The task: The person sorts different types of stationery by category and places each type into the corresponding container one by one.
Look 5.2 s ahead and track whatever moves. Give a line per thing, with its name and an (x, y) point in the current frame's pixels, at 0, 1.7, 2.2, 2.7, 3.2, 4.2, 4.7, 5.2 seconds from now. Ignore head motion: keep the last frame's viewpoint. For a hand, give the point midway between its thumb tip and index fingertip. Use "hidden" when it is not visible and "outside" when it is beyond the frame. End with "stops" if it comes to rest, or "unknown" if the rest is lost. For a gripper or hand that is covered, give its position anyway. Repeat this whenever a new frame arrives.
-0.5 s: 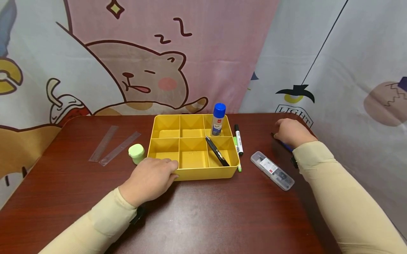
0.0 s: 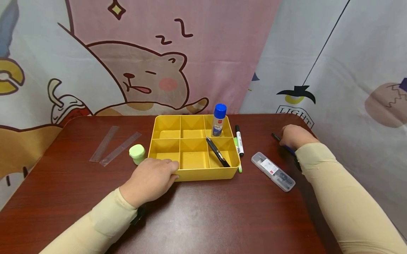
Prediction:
blue and black pen: (286, 146) (283, 143) (282, 143) (280, 138) (273, 132) (264, 127) (262, 127) (258, 127)
right hand: (286, 140) (288, 141) (288, 139) (286, 136) (280, 130) (269, 131) (267, 130) (263, 130)

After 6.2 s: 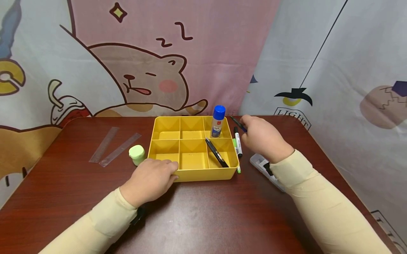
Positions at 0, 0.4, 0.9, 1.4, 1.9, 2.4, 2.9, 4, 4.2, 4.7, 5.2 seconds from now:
blue and black pen: (244, 129) (234, 132) (225, 134) (220, 137) (219, 140) (219, 143) (219, 146) (217, 149) stops
right hand: (247, 131) (235, 132) (224, 131) (219, 135) (219, 136) (220, 141) (220, 144) (217, 146) stops

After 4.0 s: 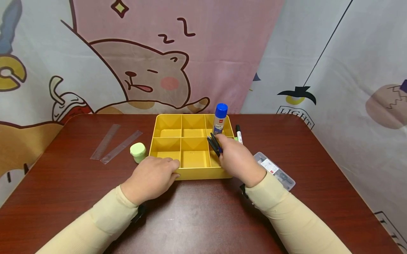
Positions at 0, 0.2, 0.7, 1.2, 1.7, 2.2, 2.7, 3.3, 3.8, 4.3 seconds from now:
right hand: (219, 145) (219, 145) (218, 145) (219, 146) (218, 146) (221, 144) (237, 132) (249, 123) (247, 120) (245, 120)

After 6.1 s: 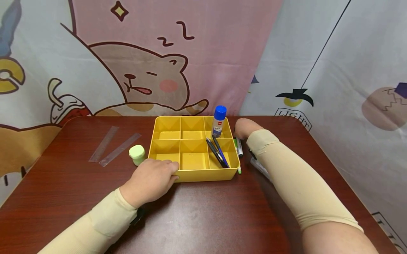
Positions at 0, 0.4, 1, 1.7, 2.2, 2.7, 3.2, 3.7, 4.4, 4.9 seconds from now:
white marker with black cap: (239, 144) (240, 144) (241, 144) (243, 141) (244, 138) (245, 132) (244, 128) (240, 125) (237, 124) (231, 124)
right hand: (239, 137) (236, 137) (240, 136) (240, 127) (240, 120) (241, 114) (241, 111) (237, 107) (234, 105) (230, 105)

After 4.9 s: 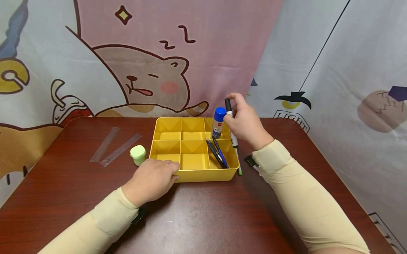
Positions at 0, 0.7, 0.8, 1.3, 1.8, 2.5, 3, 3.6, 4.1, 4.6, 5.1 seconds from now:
white marker with black cap: (231, 124) (216, 126) (214, 127) (204, 132) (196, 142) (189, 153) (187, 160) (186, 162) (183, 162) (185, 159) (186, 160)
right hand: (229, 106) (214, 109) (212, 110) (200, 115) (189, 127) (184, 146) (184, 155) (182, 158) (180, 158) (180, 155) (183, 155)

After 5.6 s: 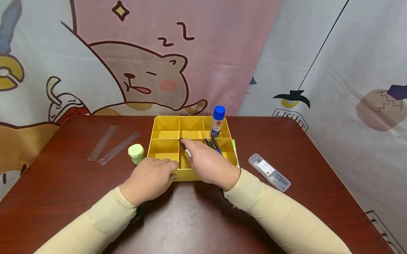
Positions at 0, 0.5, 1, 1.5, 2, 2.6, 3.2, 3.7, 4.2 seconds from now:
right hand: (187, 150) (198, 136) (219, 116) (231, 108) (237, 110) (236, 118) (231, 124) (230, 127) (228, 131)

